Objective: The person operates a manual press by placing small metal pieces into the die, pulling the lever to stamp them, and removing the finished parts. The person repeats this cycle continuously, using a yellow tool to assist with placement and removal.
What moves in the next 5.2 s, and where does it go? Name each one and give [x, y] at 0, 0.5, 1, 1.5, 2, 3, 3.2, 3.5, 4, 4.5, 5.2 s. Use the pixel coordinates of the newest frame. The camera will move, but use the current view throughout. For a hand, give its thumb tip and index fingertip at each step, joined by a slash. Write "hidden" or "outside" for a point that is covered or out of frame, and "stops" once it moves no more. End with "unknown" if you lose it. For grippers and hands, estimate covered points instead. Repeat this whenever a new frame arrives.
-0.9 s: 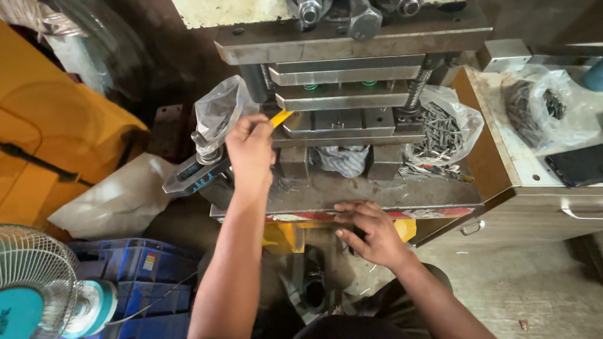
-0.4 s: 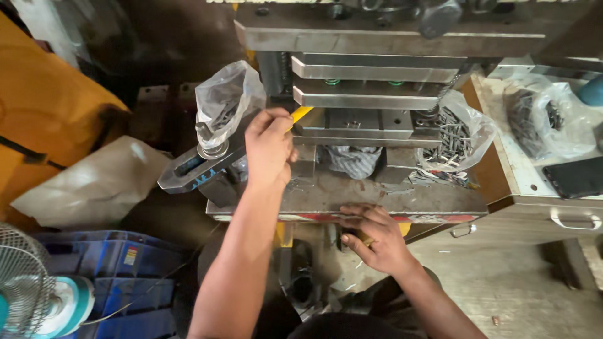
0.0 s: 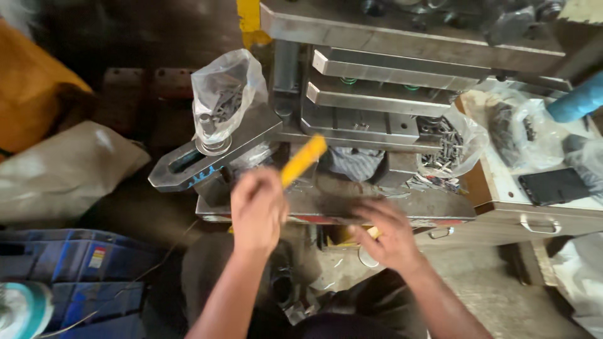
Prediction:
yellow flat tool: [301, 161] [307, 234] [323, 241] [315, 232] [300, 185] [321, 122] [318, 123] [296, 158] [321, 239] [332, 246] [331, 246]
left hand: [277, 189]/[276, 187] [280, 249]/[281, 245] [299, 252]/[299, 252] [298, 244]/[296, 240] [276, 206]/[281, 202] [310, 133]/[308, 128] [305, 140]/[303, 137] [273, 191]/[275, 189] [301, 252]/[303, 249] [311, 258]/[313, 255] [313, 258]/[315, 257]
right hand: [350, 226]/[352, 207] [330, 137]/[348, 88] [342, 131]/[342, 128] [248, 89]/[236, 70] [333, 146]/[352, 102] [323, 144]/[345, 98] [325, 142]/[341, 101] [329, 141]/[332, 108] [338, 129]/[339, 125] [320, 144]/[328, 101] [329, 136]/[350, 83]

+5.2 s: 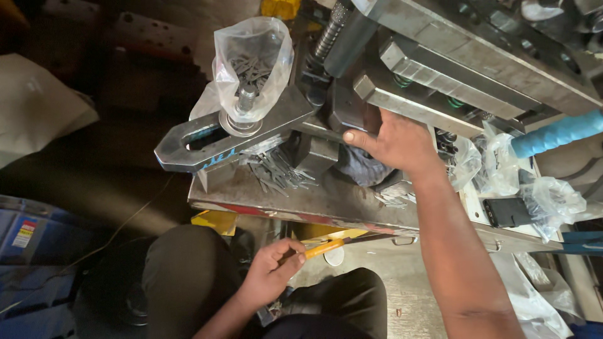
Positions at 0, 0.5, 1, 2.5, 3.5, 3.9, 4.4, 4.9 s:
yellow flat tool: [322, 249] [315, 249] [315, 262] [319, 249] [315, 265] stops
left hand: [303, 259]/[304, 258] [293, 260]/[294, 257] [298, 269]/[298, 263] [296, 253]/[297, 249] [303, 273]/[303, 267] stops
right hand: [346, 137]/[375, 87] [345, 138]/[373, 97] [318, 218]/[323, 205] [375, 225]/[377, 215] [310, 217]/[319, 185] [311, 219]/[321, 189] [340, 229]/[349, 207] [377, 205]/[387, 205]

